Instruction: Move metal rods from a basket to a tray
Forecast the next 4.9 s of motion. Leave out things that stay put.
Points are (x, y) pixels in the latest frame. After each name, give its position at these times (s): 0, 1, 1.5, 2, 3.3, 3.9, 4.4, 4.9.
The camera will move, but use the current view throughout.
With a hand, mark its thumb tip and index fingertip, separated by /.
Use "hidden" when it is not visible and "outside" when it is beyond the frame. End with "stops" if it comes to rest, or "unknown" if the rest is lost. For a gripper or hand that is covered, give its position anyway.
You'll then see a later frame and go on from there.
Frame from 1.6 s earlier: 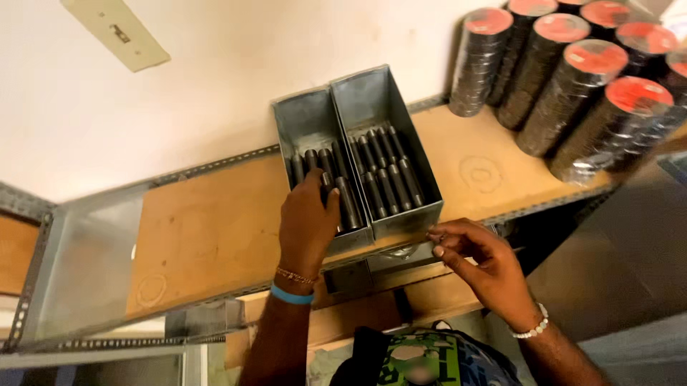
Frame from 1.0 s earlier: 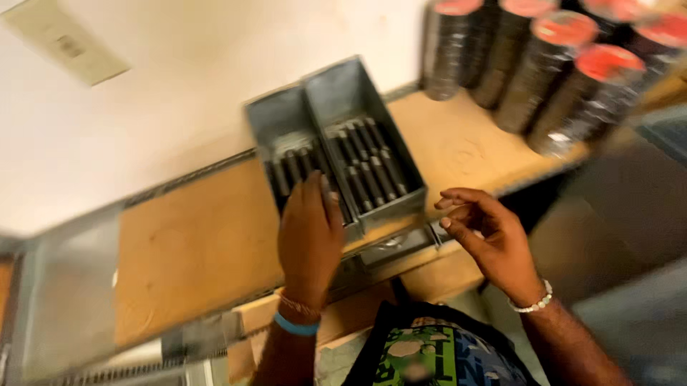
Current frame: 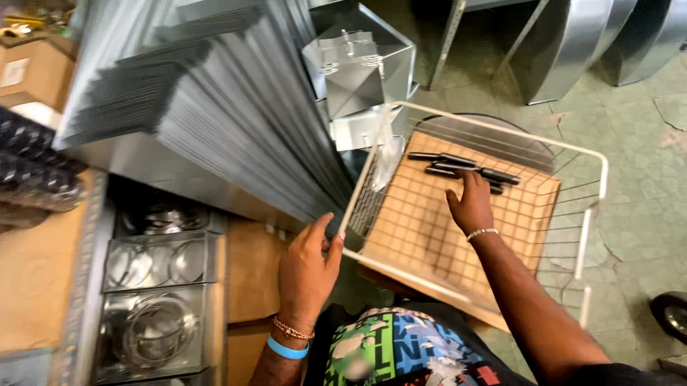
black threaded metal rod: (443, 173) (431, 204) (210, 338) outside outside outside stops
black threaded metal rod: (491, 188) (491, 188) (491, 188) (491, 188) (491, 188) (491, 188) (491, 188) (473, 186)
left hand: (339, 235)/(331, 217) (325, 265)/(318, 250) (197, 354)/(161, 324) outside outside (165, 309)/(158, 290) (318, 279)/(313, 266) (365, 268)/(360, 259)
right hand: (446, 192)/(455, 174) (425, 203)/(426, 192) (213, 326)/(203, 309) (62, 380)/(54, 379) (1, 341)/outside (189, 261)/(185, 239) (416, 195)/(416, 185) (477, 196)/(486, 184)

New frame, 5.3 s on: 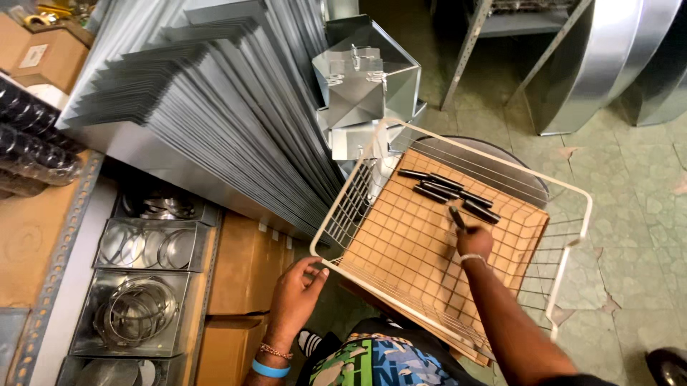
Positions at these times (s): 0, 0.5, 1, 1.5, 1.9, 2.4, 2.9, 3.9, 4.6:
black threaded metal rod: (458, 220) (296, 232) (58, 359) outside outside outside hidden hidden hidden
black threaded metal rod: (430, 194) (430, 194) (430, 194) (430, 194) (430, 194) (430, 194) (430, 194) (422, 191) (411, 191)
left hand: (325, 272)/(322, 262) (252, 281)/(253, 265) (51, 363)/(35, 345) outside outside outside outside (296, 276)/(276, 260) (280, 287)/(269, 277)
right hand: (457, 228)/(459, 230) (311, 249)/(307, 246) (120, 356)/(116, 349) (5, 338)/outside outside (15, 289)/(8, 291) (190, 231)/(192, 219) (421, 203)/(413, 188) (405, 192)/(405, 185)

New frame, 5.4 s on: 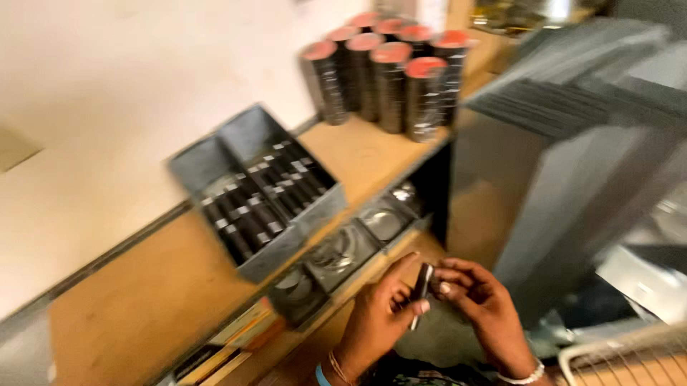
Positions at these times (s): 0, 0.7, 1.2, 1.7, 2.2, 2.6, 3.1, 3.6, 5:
black threaded metal rod: (421, 295) (259, 179) (265, 124) hidden hidden hidden hidden hidden hidden
black threaded metal rod: outside outside outside outside outside outside outside outside (334, 240)
left hand: (425, 305)/(417, 252) (281, 201)/(257, 175) (279, 145)/(259, 134) (279, 161)/(275, 157) (394, 239)/(391, 216) (495, 299)/(491, 263) outside/(627, 354) outside/(609, 351) (332, 238)/(324, 229)
right hand: (445, 287)/(442, 266) (365, 193)/(362, 183) (356, 167)/(350, 160) (361, 173)/(356, 165) (452, 222)/(457, 202) (593, 308)/(616, 289) outside outside (371, 264)/(368, 262)

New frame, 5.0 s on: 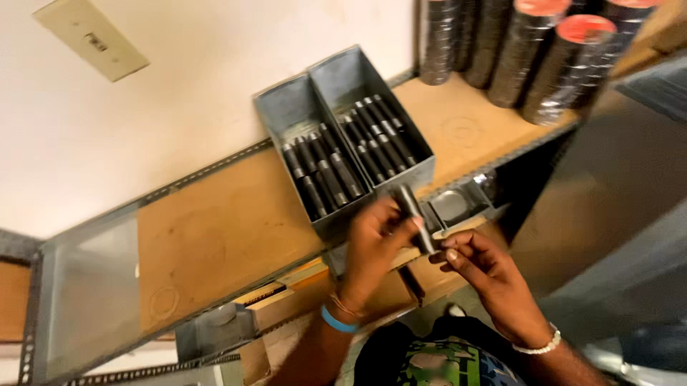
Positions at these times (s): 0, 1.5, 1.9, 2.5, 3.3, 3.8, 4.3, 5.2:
black threaded metal rod: outside outside outside outside outside (662, 355) (484, 227) (360, 112)
left hand: (418, 219)/(407, 205) (454, 198)/(448, 179) (594, 312)/(595, 297) outside outside (604, 351)/(598, 323) (489, 227)/(480, 201) (351, 109)/(353, 114)
right hand: (450, 255)/(445, 251) (503, 197)/(513, 176) outside outside outside (642, 363)/(659, 346) (480, 251)/(487, 219) (457, 137)/(450, 119)

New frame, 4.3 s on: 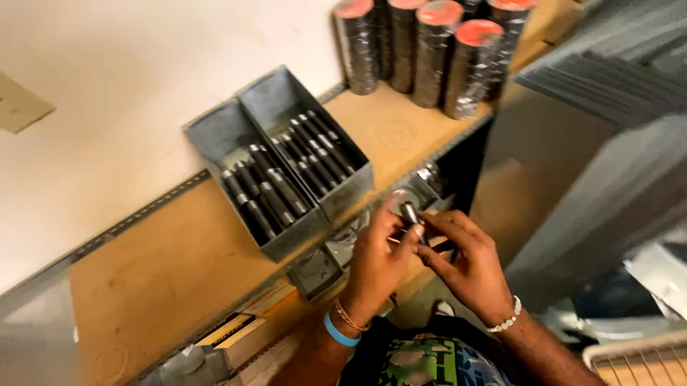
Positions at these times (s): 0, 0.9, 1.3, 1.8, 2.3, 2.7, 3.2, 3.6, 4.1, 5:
black threaded metal rod: (414, 223) (295, 129) hidden hidden hidden hidden hidden hidden hidden hidden
black threaded metal rod: outside outside outside outside outside outside outside (638, 325) (446, 224) (293, 123)
left hand: (419, 222)/(410, 199) (286, 123)/(289, 128) (364, 125)/(354, 116) (527, 241)/(516, 201) (608, 307)/(597, 263) (662, 347)/(645, 300) (641, 335)/(620, 290) (574, 304)/(571, 280) (456, 234)/(448, 231) (282, 123)/(290, 122)
right hand: (417, 245)/(419, 214) (384, 141)/(376, 125) (414, 146)/(415, 125) (602, 260)/(632, 243) outside outside outside (627, 334)/(642, 321) (451, 245)/(451, 230) (375, 130)/(368, 119)

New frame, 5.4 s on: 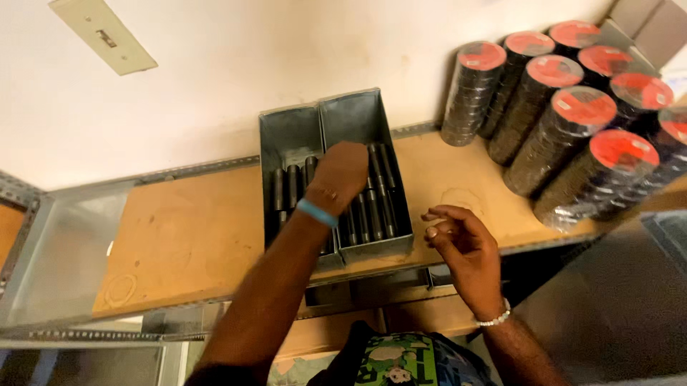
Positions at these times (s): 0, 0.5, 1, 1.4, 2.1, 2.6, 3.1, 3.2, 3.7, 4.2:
black threaded metal rod: outside outside outside outside outside outside (401, 328) (385, 298) (402, 198) (406, 198)
left hand: (362, 167)/(360, 172) (460, 324)/(469, 273) outside outside outside outside (405, 328)/(396, 303) (390, 288)/(381, 252) (404, 185)/(392, 172) (401, 188)/(403, 170)
right hand: (431, 230)/(433, 211) (498, 321)/(525, 299) outside outside outside outside (393, 353)/(422, 319) (392, 333)/(418, 299) (434, 252)/(438, 232) (438, 228)/(441, 210)

